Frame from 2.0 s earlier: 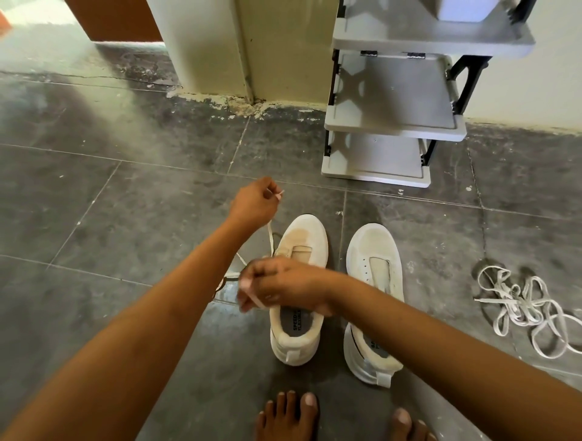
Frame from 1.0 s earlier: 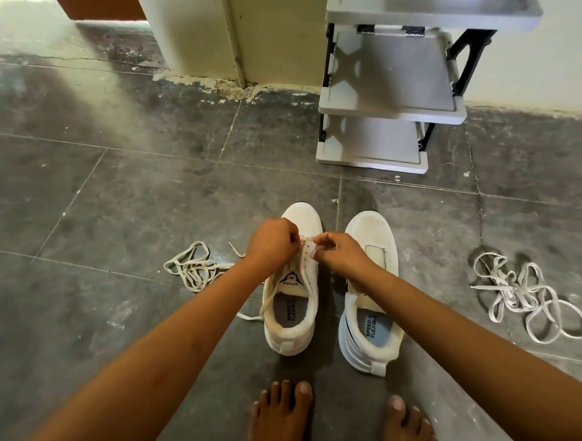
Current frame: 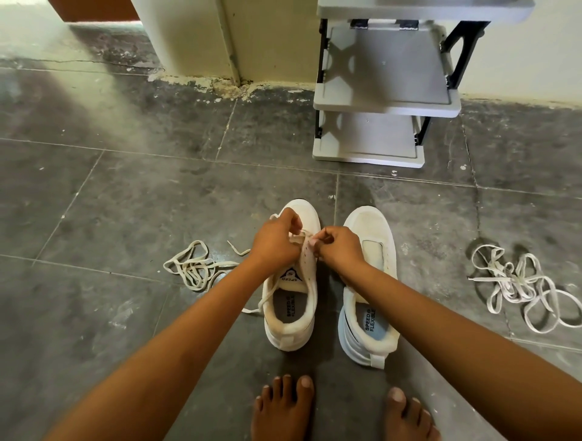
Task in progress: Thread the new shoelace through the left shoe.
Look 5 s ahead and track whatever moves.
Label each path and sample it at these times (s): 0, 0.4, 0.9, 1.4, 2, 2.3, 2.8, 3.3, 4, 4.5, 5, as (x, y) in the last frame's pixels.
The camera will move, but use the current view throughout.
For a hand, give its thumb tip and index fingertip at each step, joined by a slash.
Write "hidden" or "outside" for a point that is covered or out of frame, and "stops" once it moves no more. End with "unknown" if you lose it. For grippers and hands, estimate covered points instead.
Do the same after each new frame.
white shoelace: (298, 240) (329, 182) (303, 243) (325, 245) (314, 236) (307, 239) (292, 227) (316, 193) (313, 213) (298, 230) (292, 239)
left hand: (294, 242)/(297, 229) (281, 249)/(282, 247) (278, 249)/(274, 250) (280, 251)/(276, 253) (278, 250)/(275, 253) (292, 250)/(288, 241) (288, 209)/(290, 220) (252, 224)/(257, 227) (270, 215)/(271, 214) (292, 219)/(278, 217) (265, 253)/(280, 246)
right hand: (310, 237)/(311, 239) (352, 125)/(351, 129) (322, 226)/(320, 233) (319, 214)/(331, 211) (328, 226)/(332, 238) (322, 227)/(328, 219) (288, 233)/(279, 220) (355, 165)/(351, 171) (358, 207)/(356, 219) (297, 224)/(292, 224) (297, 242)/(296, 246)

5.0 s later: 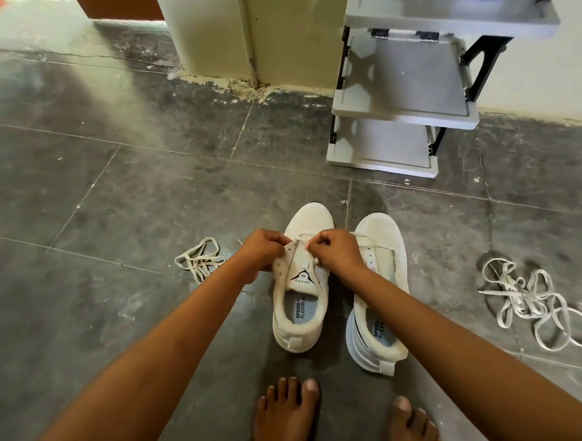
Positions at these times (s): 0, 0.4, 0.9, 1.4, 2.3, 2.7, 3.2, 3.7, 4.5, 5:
white shoelace: (305, 241) (298, 241) (295, 242) (296, 242) (280, 212) (300, 240) (287, 236) (289, 225) (307, 236) (316, 242)
left hand: (277, 253)/(292, 248) (276, 253)/(292, 247) (282, 246)/(297, 246) (282, 244)/(295, 244) (242, 135)/(243, 127) (290, 234)/(282, 245) (272, 185)/(272, 195) (279, 195)/(282, 201) (289, 231)/(299, 228) (308, 239)/(315, 239)
right hand: (309, 244)/(308, 248) (304, 238)/(307, 245) (303, 235)/(304, 241) (303, 236)/(303, 241) (301, 258)/(320, 221) (298, 266)/(324, 224) (296, 267)/(323, 224) (296, 273)/(323, 229) (311, 254)/(318, 248) (325, 263)/(320, 246)

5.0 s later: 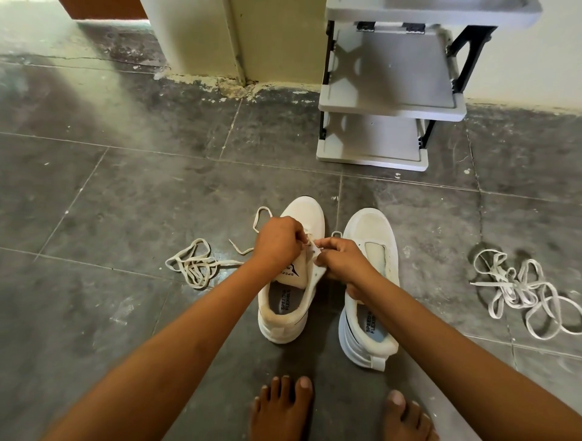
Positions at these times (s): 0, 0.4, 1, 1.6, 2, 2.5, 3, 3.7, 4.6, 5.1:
white shoelace: (306, 239) (306, 237) (315, 239) (302, 238) (329, 195) (316, 254) (312, 290) (334, 256) (312, 240) (301, 237)
left hand: (298, 237)/(306, 237) (300, 235)/(303, 226) (283, 243)/(277, 240) (280, 253)/(279, 246) (278, 248)/(274, 251) (277, 248)/(272, 250) (278, 244)/(271, 248) (288, 239)/(290, 231) (260, 222)/(267, 220) (276, 229)/(287, 225)
right hand: (316, 260)/(310, 243) (312, 246)/(308, 242) (329, 194)/(323, 199) (308, 241)/(316, 244) (358, 140)/(354, 141) (317, 235)/(323, 254) (300, 268)/(317, 290) (327, 186)/(320, 183) (350, 202)/(346, 189) (302, 231)/(296, 237)

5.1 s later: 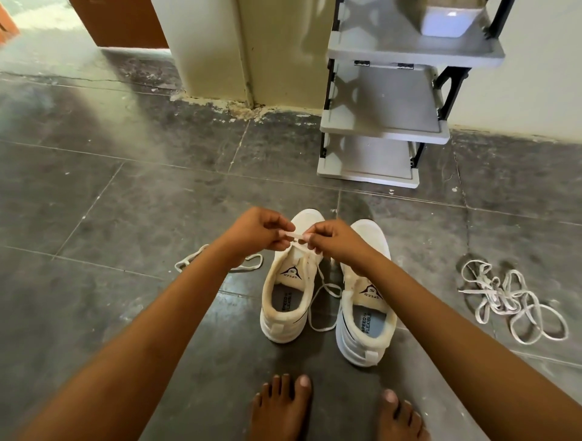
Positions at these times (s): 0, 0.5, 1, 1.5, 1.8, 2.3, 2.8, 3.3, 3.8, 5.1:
white shoelace: (303, 241) (304, 248) (293, 247) (292, 246) (291, 245) (297, 245) (283, 242) (269, 217) (294, 245) (298, 248)
left hand: (281, 233)/(290, 230) (293, 254)/(284, 251) (274, 245)/(283, 251) (271, 250)/(284, 251) (279, 249)/(288, 249) (281, 243)/(284, 246) (269, 199)/(265, 211) (274, 331)/(282, 333) (289, 243)/(281, 246) (282, 247)/(292, 241)
right hand: (304, 236)/(298, 241) (308, 244)/(305, 251) (295, 243)/(296, 246) (296, 242)/(297, 245) (294, 245)/(294, 246) (290, 250)/(299, 233) (287, 270)/(311, 230) (287, 270)/(311, 232) (285, 271)/(311, 233) (295, 268)/(307, 256)

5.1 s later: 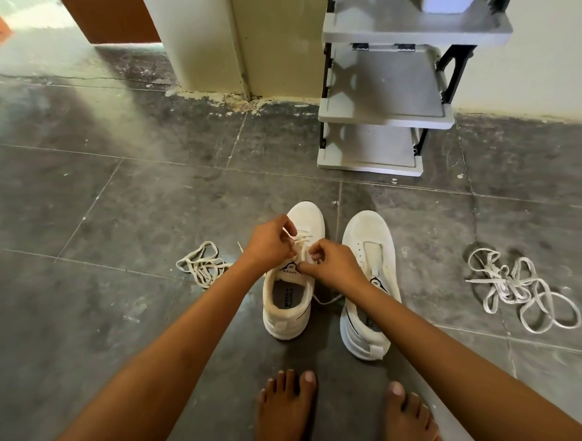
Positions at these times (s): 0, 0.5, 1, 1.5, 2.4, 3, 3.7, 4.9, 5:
white shoelace: (299, 243) (310, 247) (299, 243) (323, 250) (323, 252) (323, 258) (324, 263) (282, 158) (288, 161)
left hand: (283, 242)/(292, 236) (296, 244)/(299, 238) (285, 252)/(283, 239) (283, 255)/(277, 246) (281, 251)/(275, 252) (281, 253)/(275, 251) (287, 252)/(285, 242) (267, 169)/(272, 175) (278, 175)/(285, 171)
right hand: (296, 263)/(308, 251) (313, 260)/(309, 248) (318, 248)/(316, 249) (332, 187)/(325, 194) (346, 177)/(336, 189) (340, 244)/(331, 238) (336, 258)/(337, 247) (374, 117)/(358, 83) (368, 115)/(355, 86)

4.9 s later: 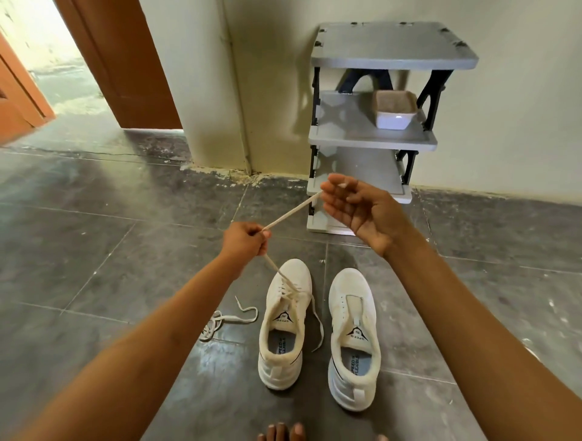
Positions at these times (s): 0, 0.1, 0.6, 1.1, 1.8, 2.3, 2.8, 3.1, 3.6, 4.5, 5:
white shoelace: (277, 225) (282, 227) (348, 262) (338, 276) (302, 305) (283, 296) (282, 294) (284, 293) (280, 294) (285, 295) (268, 275)
left hand: (266, 233)/(269, 237) (274, 237)/(279, 234) (300, 296)/(294, 285) (302, 305)/(306, 285) (276, 301)/(270, 294) (262, 308)/(273, 303) (262, 311)/(272, 305) (267, 300)/(276, 300) (266, 298)/(271, 299) (269, 289)/(264, 299) (254, 227)/(256, 234)
right hand: (342, 199)/(328, 179) (338, 198)/(327, 180) (340, 214)/(332, 212) (332, 228)/(324, 228) (295, 272)/(296, 275) (287, 295)/(284, 297) (282, 295)/(282, 298) (278, 298)/(278, 302) (278, 294)/(277, 293) (280, 313)/(294, 281) (280, 317)/(294, 285)

